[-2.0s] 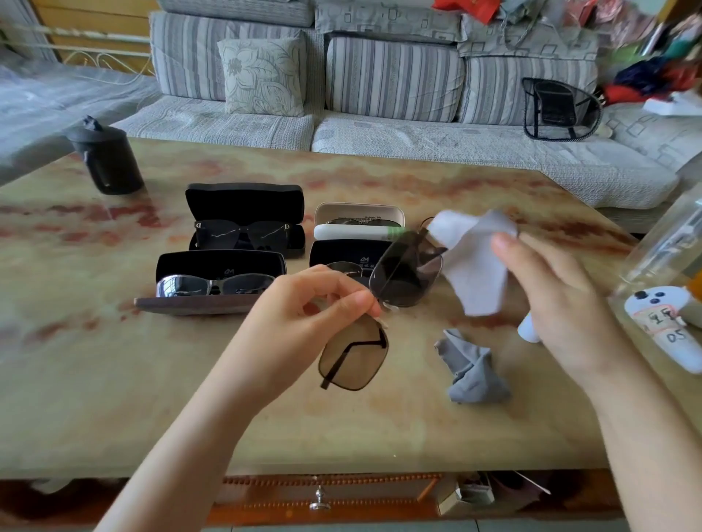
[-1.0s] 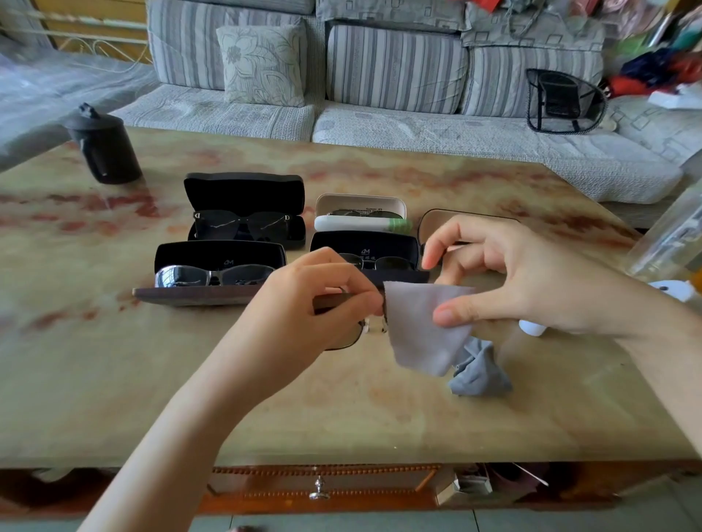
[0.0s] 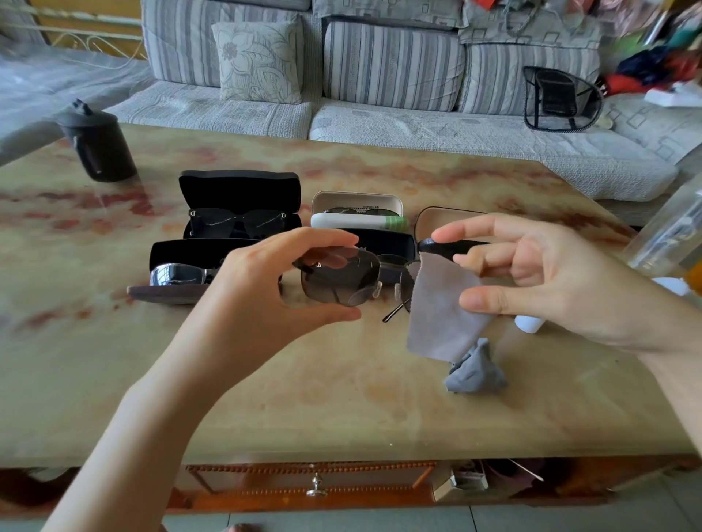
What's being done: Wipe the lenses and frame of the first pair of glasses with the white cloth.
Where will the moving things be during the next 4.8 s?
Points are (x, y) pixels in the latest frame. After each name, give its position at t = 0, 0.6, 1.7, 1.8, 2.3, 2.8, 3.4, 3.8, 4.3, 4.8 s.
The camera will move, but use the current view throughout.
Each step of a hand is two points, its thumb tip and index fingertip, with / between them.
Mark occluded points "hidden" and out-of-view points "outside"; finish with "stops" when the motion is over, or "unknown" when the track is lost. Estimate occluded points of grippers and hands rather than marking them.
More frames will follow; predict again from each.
brown square-lens sunglasses: (386, 279) (386, 286) (383, 282) (382, 281) (362, 267) (351, 245) (362, 240) (366, 245) (442, 214) (518, 210)
white cleaning cloth: (442, 309) (424, 281) (441, 291) (439, 276) (440, 337) (437, 344) stops
black glasses case with pink lining: (452, 227) (452, 227) (452, 227) (452, 227) (452, 227) (452, 227) (452, 227) (452, 227) (452, 227) (491, 224)
left hand: (363, 321)/(360, 243) (373, 327)/(368, 253) (356, 325)/(356, 251) (357, 326)/(356, 252) (339, 304)/(333, 229) (331, 291)/(320, 216) (341, 283)/(327, 207) (344, 287)/(330, 208) (420, 260)/(397, 173) (459, 239)/(464, 222)
right hand: (463, 309)/(427, 243) (435, 265)/(437, 274) (448, 287)/(427, 251) (448, 268)/(430, 249) (441, 306)/(428, 300) (474, 239)/(438, 235) (461, 237)/(443, 233) (458, 248)/(437, 241) (530, 205)/(509, 205) (572, 213)/(569, 210)

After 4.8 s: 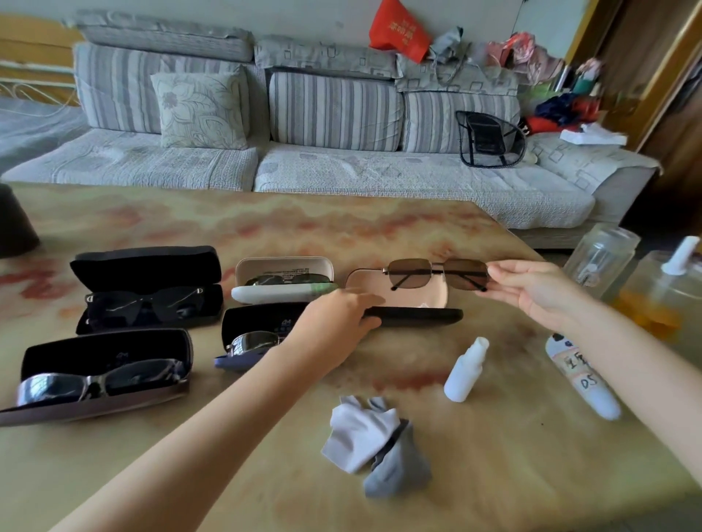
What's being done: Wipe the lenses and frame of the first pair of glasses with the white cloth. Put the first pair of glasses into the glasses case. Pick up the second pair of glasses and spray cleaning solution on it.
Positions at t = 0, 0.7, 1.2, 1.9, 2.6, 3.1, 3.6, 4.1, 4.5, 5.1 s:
brown square-lens sunglasses: (438, 273) (421, 318) (413, 324) (412, 322) (404, 338) stops
black glasses case with pink lining: (403, 301) (409, 315) stops
dark oval-lens sunglasses: (258, 343) (258, 343) (258, 343) (258, 343) (258, 343) (258, 343) (266, 333) (255, 322) (251, 329) (199, 345)
left hand: (379, 311)/(385, 290) (373, 339)/(375, 329) (375, 339)/(372, 330) (375, 339)/(372, 328) (343, 309)/(348, 304) (235, 348)/(242, 321) (242, 344)/(241, 308) (258, 346)/(248, 290) (250, 349)/(235, 297) (225, 358)/(207, 309)
right hand: (487, 275)/(483, 272) (463, 312)/(457, 312) (450, 323)/(448, 318) (459, 319)/(454, 311) (404, 300)/(395, 299) (289, 331)/(284, 330) (284, 324)/(277, 329) (286, 308)/(275, 315) (326, 291)/(306, 302) (343, 323)/(328, 321)

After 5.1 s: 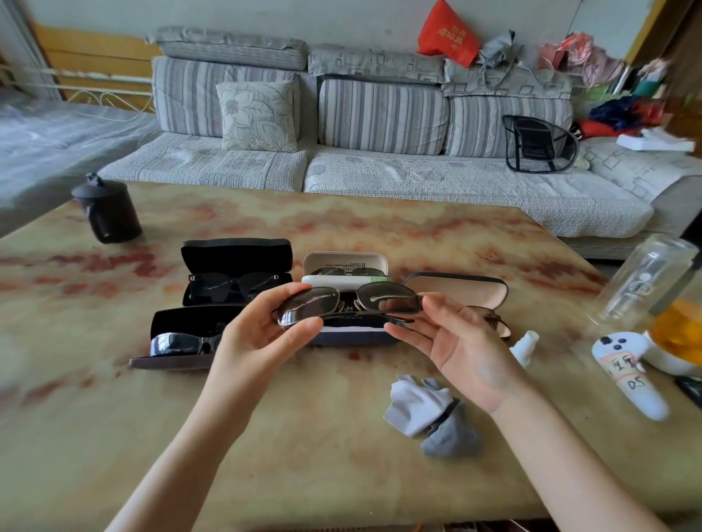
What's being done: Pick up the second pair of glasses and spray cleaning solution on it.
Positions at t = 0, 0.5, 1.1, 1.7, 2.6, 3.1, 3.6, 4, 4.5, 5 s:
dark oval-lens sunglasses: (348, 301) (355, 314) (358, 316) (369, 327) (365, 342) (358, 349) stops
small white spray bottle: (523, 350) (523, 350) (523, 350) (523, 350) (523, 350) (507, 360) (481, 365) (448, 346) (438, 339) (438, 339)
left hand: (332, 322)/(313, 286) (328, 345)/(324, 306) (332, 356)/(316, 302) (346, 366)/(338, 297) (332, 367)/(336, 318) (329, 378)/(325, 321) (326, 382)/(322, 324) (326, 377)/(322, 321) stops
right hand: (423, 302)/(407, 301) (430, 307)/(416, 299) (438, 317)/(417, 307) (444, 319)/(421, 309) (524, 335)/(539, 314) (500, 339)/(489, 332) (474, 341)/(432, 312) (427, 355)/(409, 297) (422, 353)/(399, 293) (420, 353)/(405, 301)

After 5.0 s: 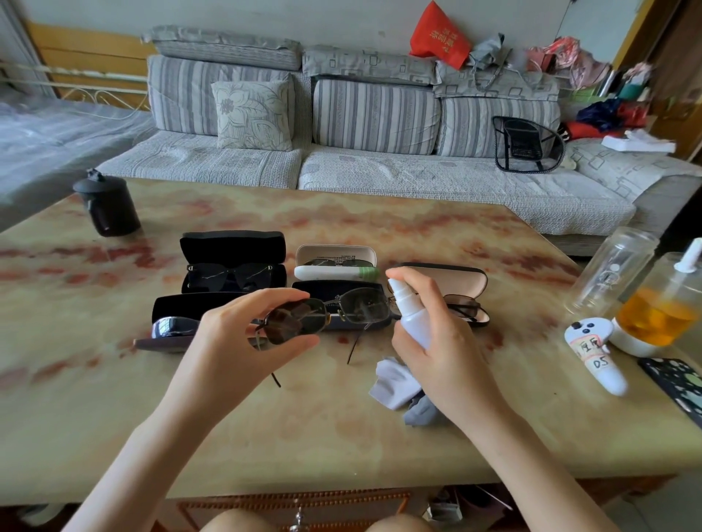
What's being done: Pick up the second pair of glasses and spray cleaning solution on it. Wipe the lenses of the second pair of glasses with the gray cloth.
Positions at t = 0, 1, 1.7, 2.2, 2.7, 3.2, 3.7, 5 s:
dark oval-lens sunglasses: (331, 309) (331, 309) (328, 307) (323, 308) (323, 307) (323, 308) (328, 331) (287, 311)
small white spray bottle: (412, 314) (390, 315) (496, 361) (481, 366) stops
gray cleaning cloth: (421, 412) (421, 412) (421, 412) (432, 411) (409, 395) (406, 396) (419, 323) (388, 340)
left hand: (315, 346)/(313, 296) (315, 342)/(308, 293) (310, 343)/(307, 298) (302, 345)/(299, 296) (304, 344)/(300, 293) (305, 345)/(301, 295) (305, 364)/(305, 308) (272, 347)/(265, 294)
right hand: (398, 329)/(383, 280) (384, 324)/(380, 268) (479, 365)/(508, 319) (419, 424)/(424, 417) (424, 364)/(421, 374) (418, 395)/(419, 402) (420, 277)/(416, 282) (417, 307)/(400, 312)

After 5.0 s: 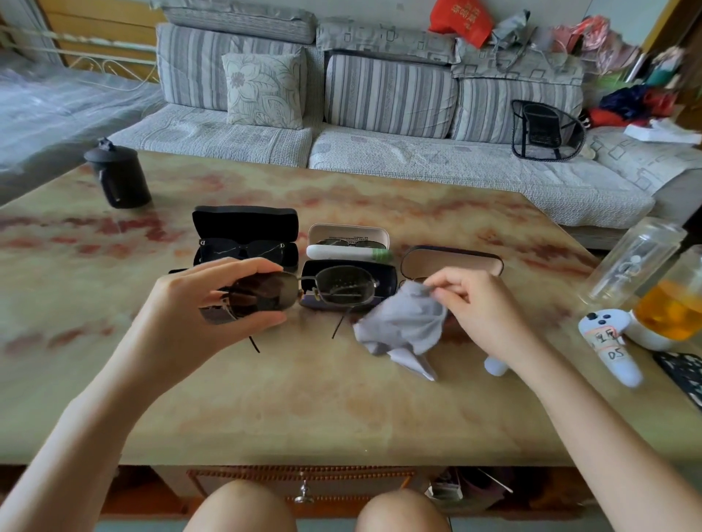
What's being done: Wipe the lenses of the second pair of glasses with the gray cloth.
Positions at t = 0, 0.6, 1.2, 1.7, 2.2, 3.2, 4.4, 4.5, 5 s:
dark oval-lens sunglasses: (307, 286) (325, 297) (317, 297) (320, 297) (323, 298) (330, 304) (318, 306) (322, 309) (330, 312)
gray cleaning cloth: (404, 321) (417, 375) (402, 382) (409, 381) (406, 367) (397, 313) (356, 327) (359, 331) (372, 347)
left hand: (290, 322)/(285, 268) (297, 330)/(303, 278) (290, 332)/(296, 277) (299, 327)/(295, 279) (298, 327)/(300, 278) (300, 337)/(312, 284) (303, 337)/(310, 286) (304, 337)/(313, 286) (306, 344)/(320, 287)
right hand: (434, 289)/(418, 294) (421, 334)/(422, 357) (377, 363)/(375, 374) (374, 349)/(383, 350) (387, 319)/(386, 321) (403, 267)/(401, 259) (352, 332)/(346, 305) (347, 342)/(352, 322) (363, 354)/(373, 340)

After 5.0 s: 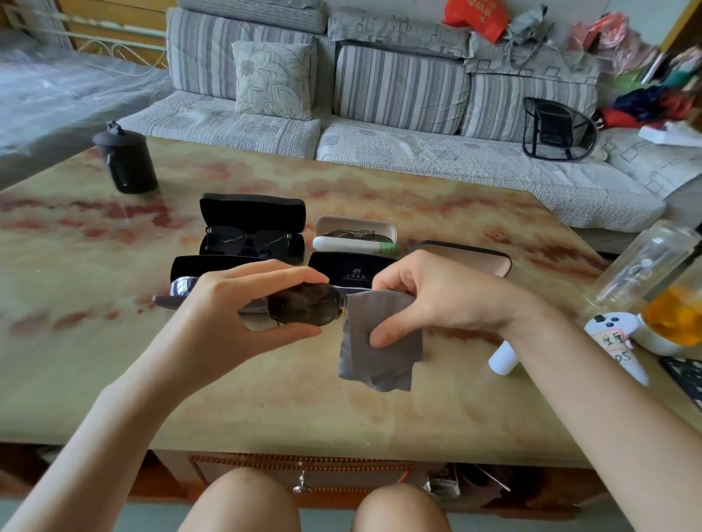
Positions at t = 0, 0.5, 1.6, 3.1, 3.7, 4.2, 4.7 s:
dark oval-lens sunglasses: (339, 303) (343, 305) (354, 305) stops
gray cleaning cloth: (380, 340) (381, 345) (400, 337) (383, 331) (404, 332) (382, 333) (409, 331)
left hand: (314, 334)/(330, 278) (315, 333)/(328, 280) (323, 335)/(329, 275) (337, 333)/(344, 277) (320, 330)/(326, 272) (327, 328)/(340, 272) (317, 330)/(323, 270)
right hand: (370, 347)/(381, 333) (380, 335)/(369, 334) (404, 351)/(397, 327) (356, 312)/(382, 321) (403, 336)/(390, 316) (361, 300)/(384, 323) (414, 318)/(394, 316)

